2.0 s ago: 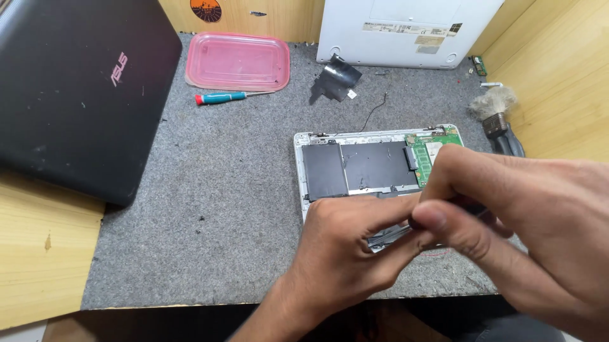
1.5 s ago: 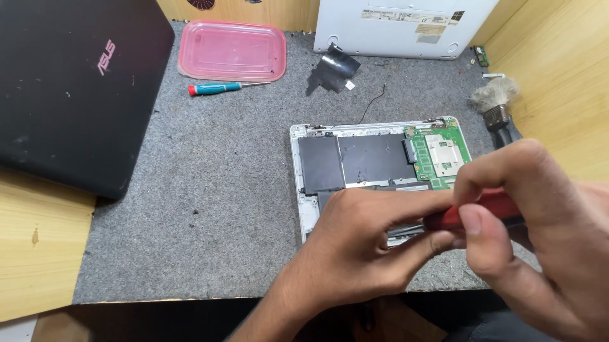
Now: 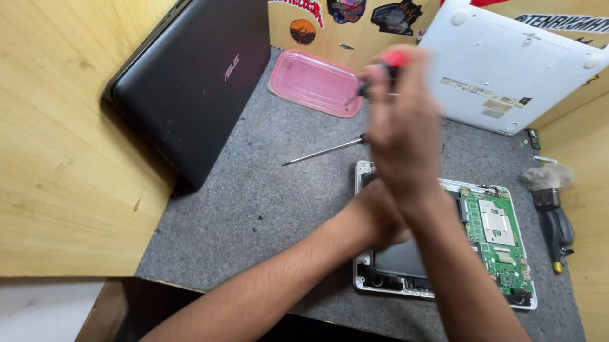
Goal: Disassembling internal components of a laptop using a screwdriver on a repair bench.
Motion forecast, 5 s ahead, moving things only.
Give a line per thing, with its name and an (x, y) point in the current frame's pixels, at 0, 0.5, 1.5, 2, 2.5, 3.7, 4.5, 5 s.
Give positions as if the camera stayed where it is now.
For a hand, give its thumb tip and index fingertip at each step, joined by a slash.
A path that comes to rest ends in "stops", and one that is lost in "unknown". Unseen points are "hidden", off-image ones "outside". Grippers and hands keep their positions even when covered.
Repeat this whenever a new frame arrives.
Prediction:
large red-handled screwdriver: (354, 143) (354, 143) (354, 143) (354, 143) (354, 143) (378, 145) outside (599, 255)
small teal screwdriver with red cap: (373, 78) (503, 290) (477, 284) hidden hidden (373, 98) stops
black plastic film piece: (430, 127) (430, 127) (430, 127) (430, 127) (430, 127) (411, 126) (415, 138) (415, 138)
left hand: (421, 209)/(435, 195) (407, 311)/(420, 223) (457, 305)/(469, 286) (431, 289)/(434, 293) (435, 297)/(430, 286) (330, 124)/(359, 80) (414, 267)/(421, 232) (413, 268)/(420, 232)
right hand: (370, 77)/(375, 78) (519, 290)/(525, 282) (468, 284)/(483, 283) (423, 234)/(397, 247) (425, 253)/(401, 256) (402, 155)/(405, 140) outside outside

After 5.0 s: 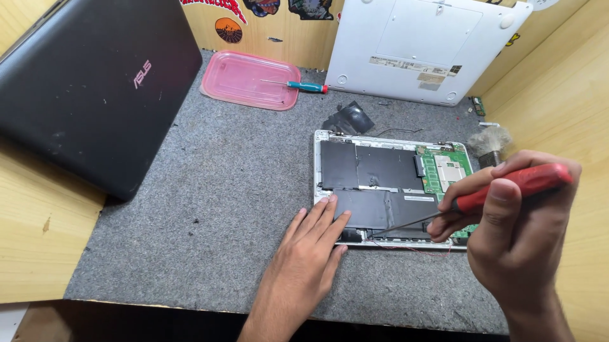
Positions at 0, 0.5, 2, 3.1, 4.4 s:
large red-handled screwdriver: (468, 203) (414, 153) (410, 173) (392, 181) (378, 182)
left hand: (344, 247)/(348, 211) (313, 242)/(320, 218) (311, 244)/(295, 180) (308, 244)/(292, 183) (321, 232)/(322, 181)
right hand: (504, 179)/(510, 179) (437, 106)/(433, 116) (415, 163)/(433, 153) (404, 173)/(426, 167) (369, 186)/(397, 168)

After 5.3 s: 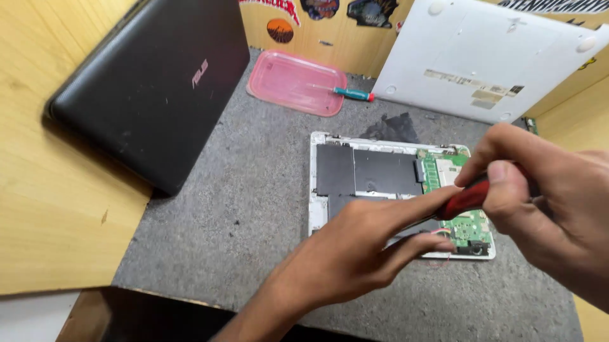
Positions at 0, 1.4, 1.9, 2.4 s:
large red-handled screwdriver: (455, 204) (469, 226) (419, 196) (441, 207)
left hand: (437, 241)/(451, 191) (475, 248)/(483, 239) (423, 211)/(426, 198) (417, 217)/(426, 208)

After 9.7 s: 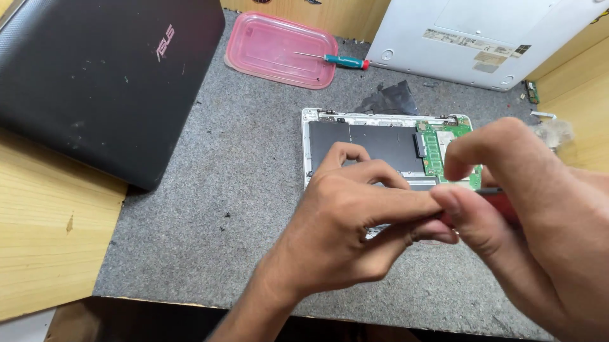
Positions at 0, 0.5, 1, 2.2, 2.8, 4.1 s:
large red-handled screwdriver: (452, 215) (472, 242) (492, 238) (421, 234) (462, 217) (470, 220)
left hand: (440, 225)/(448, 207) (491, 246)/(452, 226) (464, 241)/(467, 228) (419, 242)/(429, 234) (412, 226)/(447, 217) (413, 237)/(422, 224)

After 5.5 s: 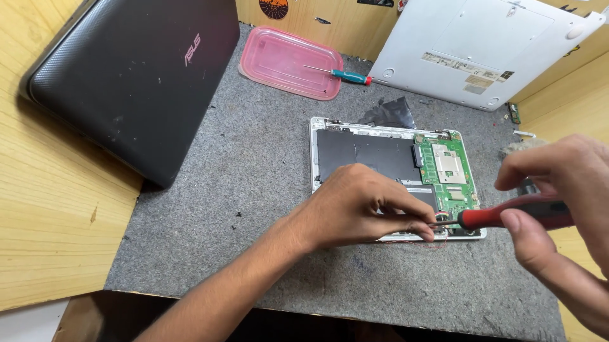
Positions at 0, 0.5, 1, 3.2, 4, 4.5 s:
large red-handled screwdriver: (483, 219) (484, 211) (490, 214) hidden (480, 185) (525, 175)
left hand: (429, 235)/(435, 224) (430, 229)/(442, 217) (432, 233)/(444, 221) (410, 227)/(405, 208) (231, 215)/(230, 210) (256, 225)/(259, 188)
right hand: (518, 215)/(504, 198) (505, 176)/(499, 168) (533, 207)/(518, 171) unknown

